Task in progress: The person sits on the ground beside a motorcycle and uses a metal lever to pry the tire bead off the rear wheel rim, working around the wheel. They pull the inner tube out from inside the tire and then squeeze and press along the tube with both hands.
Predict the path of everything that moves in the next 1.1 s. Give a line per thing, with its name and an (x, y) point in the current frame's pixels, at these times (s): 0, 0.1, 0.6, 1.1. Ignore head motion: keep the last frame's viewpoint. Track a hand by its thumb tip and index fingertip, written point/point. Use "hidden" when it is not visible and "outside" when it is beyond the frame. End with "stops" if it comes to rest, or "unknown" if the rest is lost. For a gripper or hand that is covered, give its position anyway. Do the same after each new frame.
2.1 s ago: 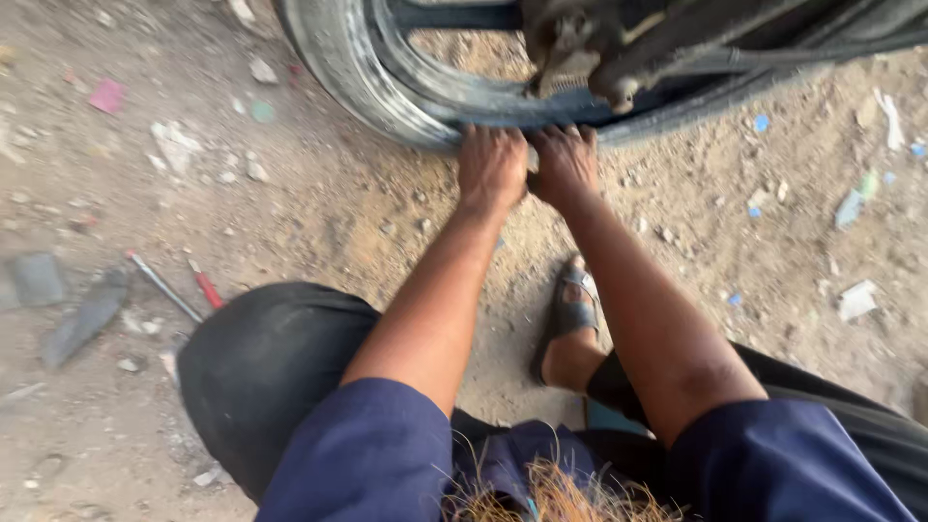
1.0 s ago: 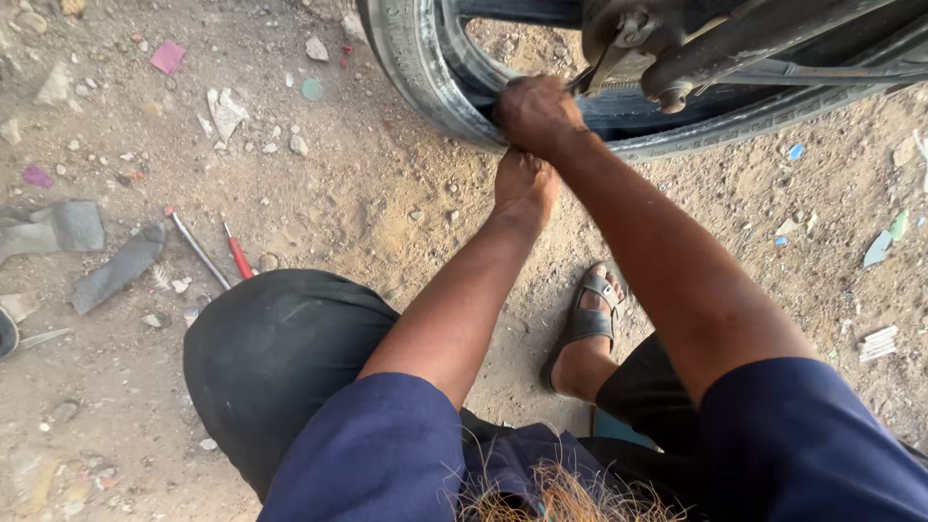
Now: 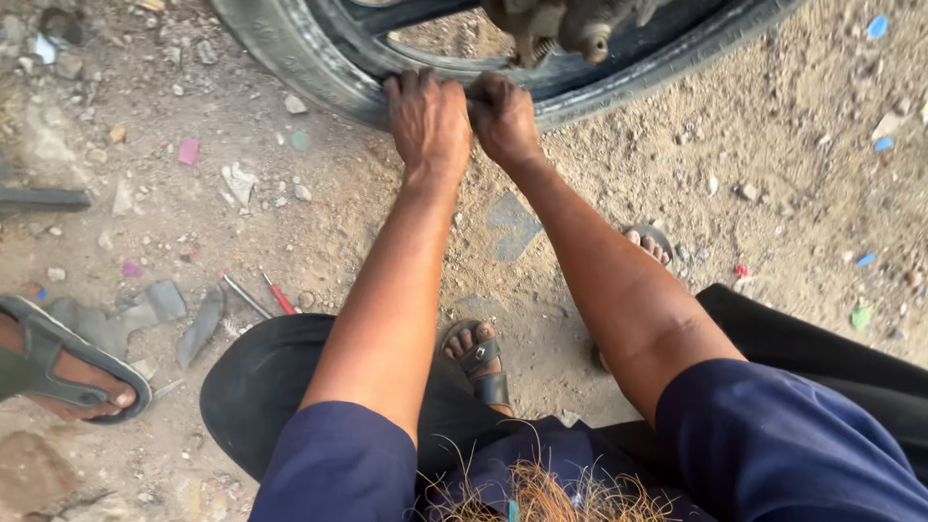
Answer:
motorcycle wheel with black tire: (493, 51) (483, 50) (450, 54) (453, 52)
left hand: (459, 99)/(453, 97) (461, 93)/(458, 91) (436, 124)/(439, 78) (439, 103)/(438, 96)
right hand: (461, 90)/(464, 85) (467, 79)/(465, 75) (451, 111)/(452, 94) (460, 102)/(466, 90)

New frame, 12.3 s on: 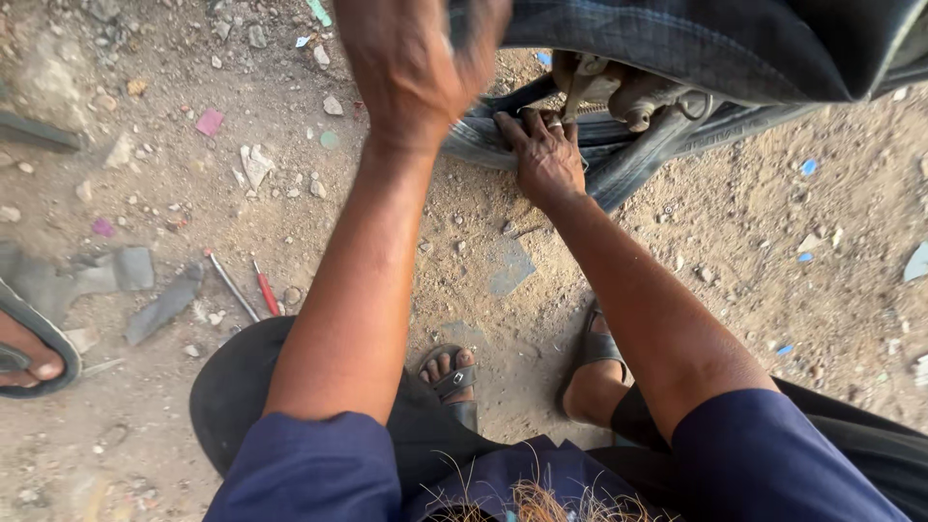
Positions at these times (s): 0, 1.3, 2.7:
black rubber inner tube: (682, 51) (609, 175) (603, 183)
motorcycle wheel with black tire: (580, 94) (477, 79) (482, 87)
left hand: (504, 12)/outside (438, 139)/(452, 118) (429, 70)/(290, 56)
right hand: (529, 157)/(500, 115) (443, 147)/(445, 124) (411, 163)/(446, 102)

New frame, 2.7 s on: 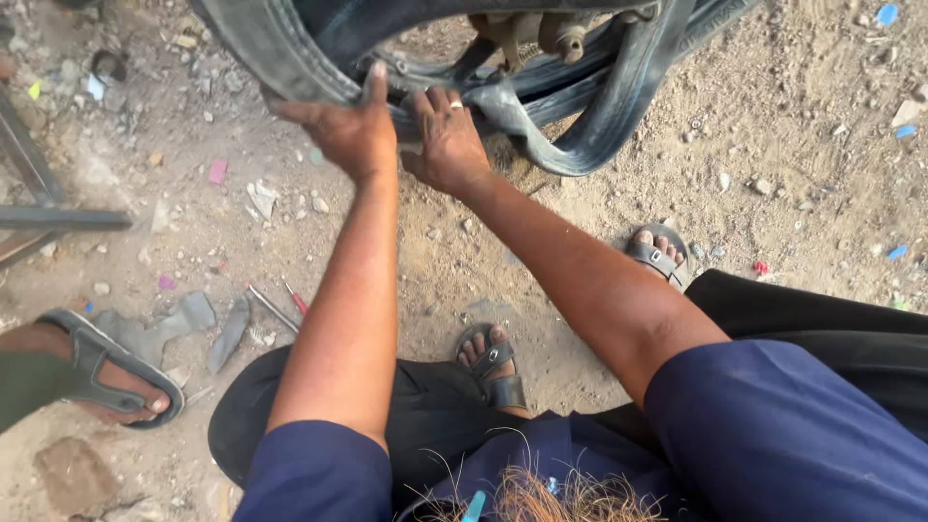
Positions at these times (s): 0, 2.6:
black rubber inner tube: (609, 116) (483, 161)
left hand: (383, 58)/(255, 91) outside
right hand: (404, 155)/(420, 83) (424, 57)/(415, 5)

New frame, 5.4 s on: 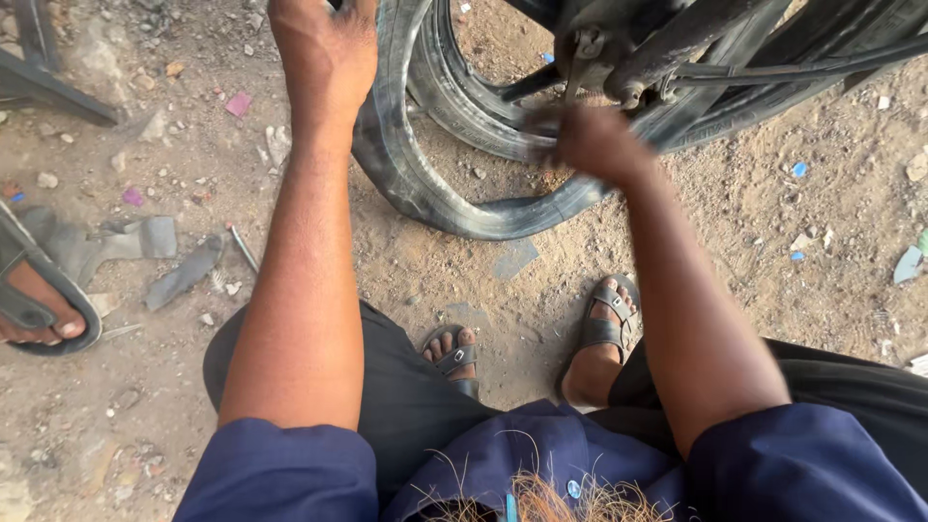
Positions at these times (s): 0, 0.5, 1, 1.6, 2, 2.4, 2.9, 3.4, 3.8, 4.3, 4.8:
black rubber inner tube: hidden (486, 140) (499, 90) outside (569, 66) (553, 100) (556, 90) (599, 67) (583, 113) (588, 181) (624, 246)
right hand: (536, 156)/(539, 127) (656, 180)/(679, 168) (505, 141)/(524, 98) outside outside (639, 20)/(598, 23) outside/(587, 8) (635, 224)/(642, 202) (615, 304)/(623, 266) (585, 299)/(571, 271) (668, 307)/(631, 325)

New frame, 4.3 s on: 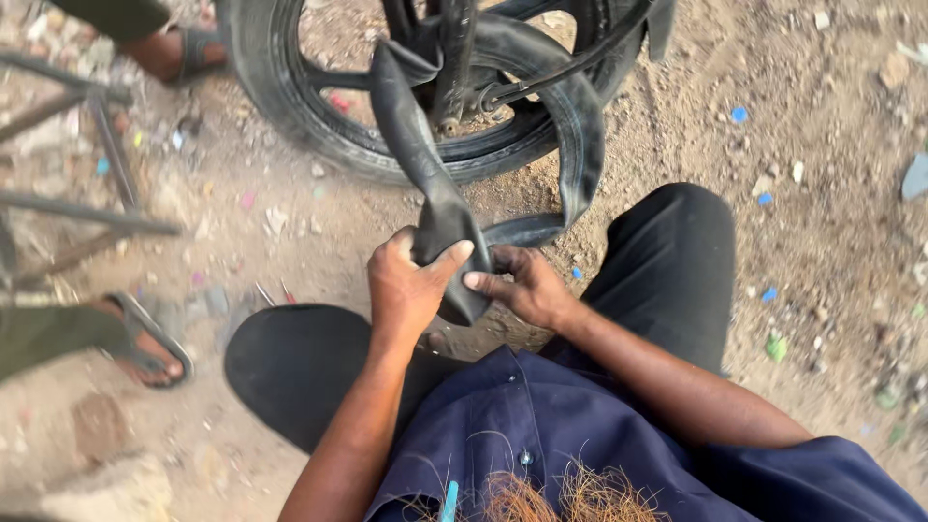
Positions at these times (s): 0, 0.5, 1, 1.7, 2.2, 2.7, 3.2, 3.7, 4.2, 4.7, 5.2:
black rubber inner tube: (435, 196) (457, 238) (479, 206) (437, 169) (438, 199) (464, 240) (461, 238) (462, 256) (475, 256) (473, 253) (487, 256)
left hand: (465, 246)/(442, 243) (458, 223)/(454, 211) (444, 205)/(467, 211) (425, 229)/(433, 230) (474, 252)/(455, 231) (491, 290)/(476, 248) (493, 276)/(477, 243) (424, 266)/(459, 268) (485, 279)/(472, 271) (419, 266)/(441, 303) (444, 265)/(461, 302)
right hand: (468, 285)/(468, 265) (520, 278)/(509, 297) (520, 234)/(506, 242) (487, 198)/(495, 209) (482, 204)/(480, 204) (460, 204)/(448, 214) (460, 199)/(456, 214) (480, 232)/(470, 235) (501, 203)/(483, 220) (504, 210)/(480, 223) (524, 136)/(506, 143)

